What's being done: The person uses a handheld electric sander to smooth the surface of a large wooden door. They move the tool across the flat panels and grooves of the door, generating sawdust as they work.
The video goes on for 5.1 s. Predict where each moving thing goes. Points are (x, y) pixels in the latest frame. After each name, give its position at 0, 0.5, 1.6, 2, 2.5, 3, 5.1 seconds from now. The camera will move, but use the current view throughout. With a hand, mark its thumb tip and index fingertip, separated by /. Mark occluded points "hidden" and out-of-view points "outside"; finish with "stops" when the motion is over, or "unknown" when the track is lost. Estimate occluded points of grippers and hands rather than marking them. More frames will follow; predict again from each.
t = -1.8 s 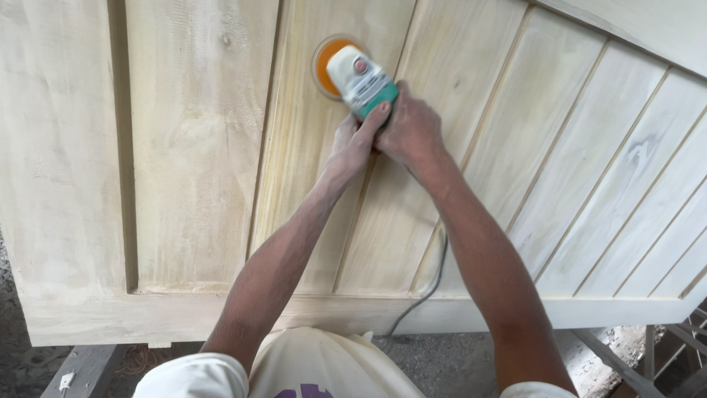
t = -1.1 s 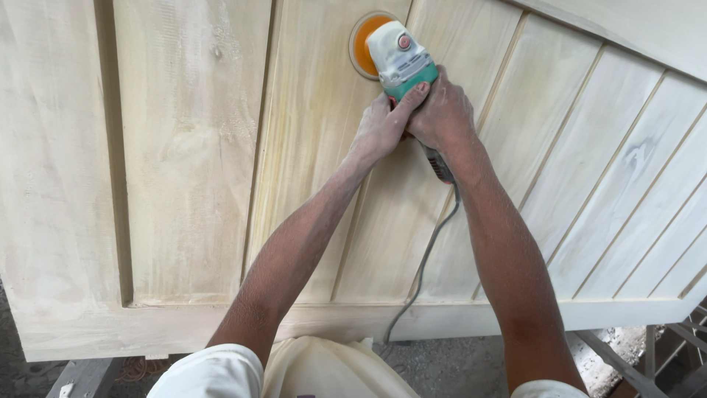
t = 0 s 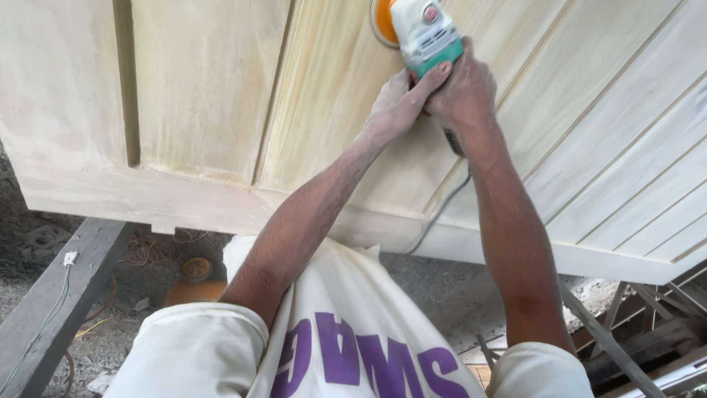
teal and white electric sander with orange disc: (434, 55) (382, 159) (359, 205) (322, 194) (347, 201) (345, 194) outside
left hand: (446, 68)/(431, 82) (386, 173)/(382, 163) (361, 220)/(358, 212) (325, 210)/(333, 197) (350, 216)/(351, 208) (350, 212)/(352, 206) outside
right hand: (414, 74)/(458, 47) (364, 170)/(400, 153) (348, 216)/(373, 201) (324, 211)/(342, 186) (346, 215)/(367, 189) (348, 208)/(364, 188) outside

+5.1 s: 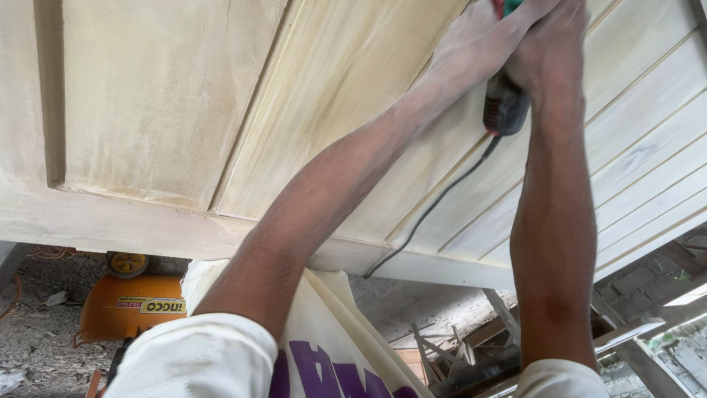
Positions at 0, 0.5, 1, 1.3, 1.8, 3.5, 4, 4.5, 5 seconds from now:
teal and white electric sander with orange disc: (509, 8) (461, 51) (334, 190) (311, 227) (361, 175) (409, 98) (322, 219) (323, 199) (327, 190)
left hand: outside/(520, 34) (473, 71)/(452, 73) (333, 216)/(343, 192) (313, 245)/(324, 233) (365, 195)/(363, 179) (430, 122)/(414, 100) (328, 238)/(331, 224) (324, 221)/(326, 214) (326, 215)/(328, 210)
right hand: (498, 11)/outside (436, 67)/(477, 42) (334, 201)/(360, 173) (309, 237)/(333, 215) (354, 189)/(379, 168) (397, 114)/(452, 87) (319, 231)/(343, 211) (313, 218)/(340, 195) (317, 210)/(347, 185)

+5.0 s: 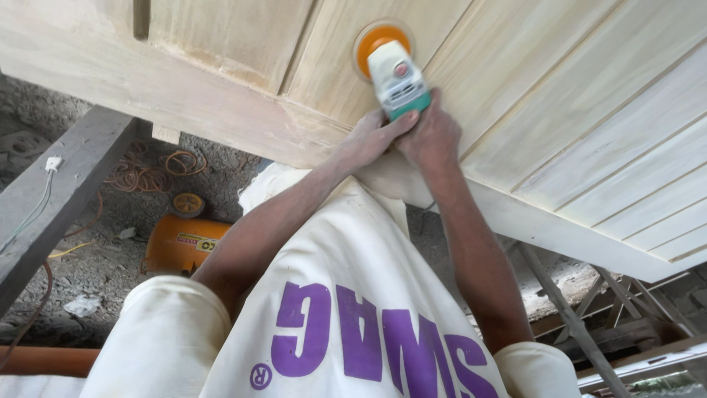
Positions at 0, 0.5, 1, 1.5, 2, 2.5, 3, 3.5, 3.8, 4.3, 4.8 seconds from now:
teal and white electric sander with orange disc: (408, 103) (400, 104) (378, 117) (463, 25) outside outside outside (426, 43) (379, 100) (407, 89) (390, 114)
left hand: (409, 119)/(403, 130) (402, 122)/(401, 123) (383, 131)/(384, 135) (471, 42)/(458, 53) outside outside outside (431, 53)/(422, 64) (384, 111)/(390, 109) (409, 104)/(410, 103) (394, 130)/(394, 128)
right hand: (391, 128)/(428, 101) (387, 128)/(421, 102) (376, 140)/(399, 113) (439, 48)/(485, 21) outside outside outside (419, 60)/(456, 24) (372, 125)/(401, 92) (394, 108)/(424, 81) (390, 135)/(411, 102)

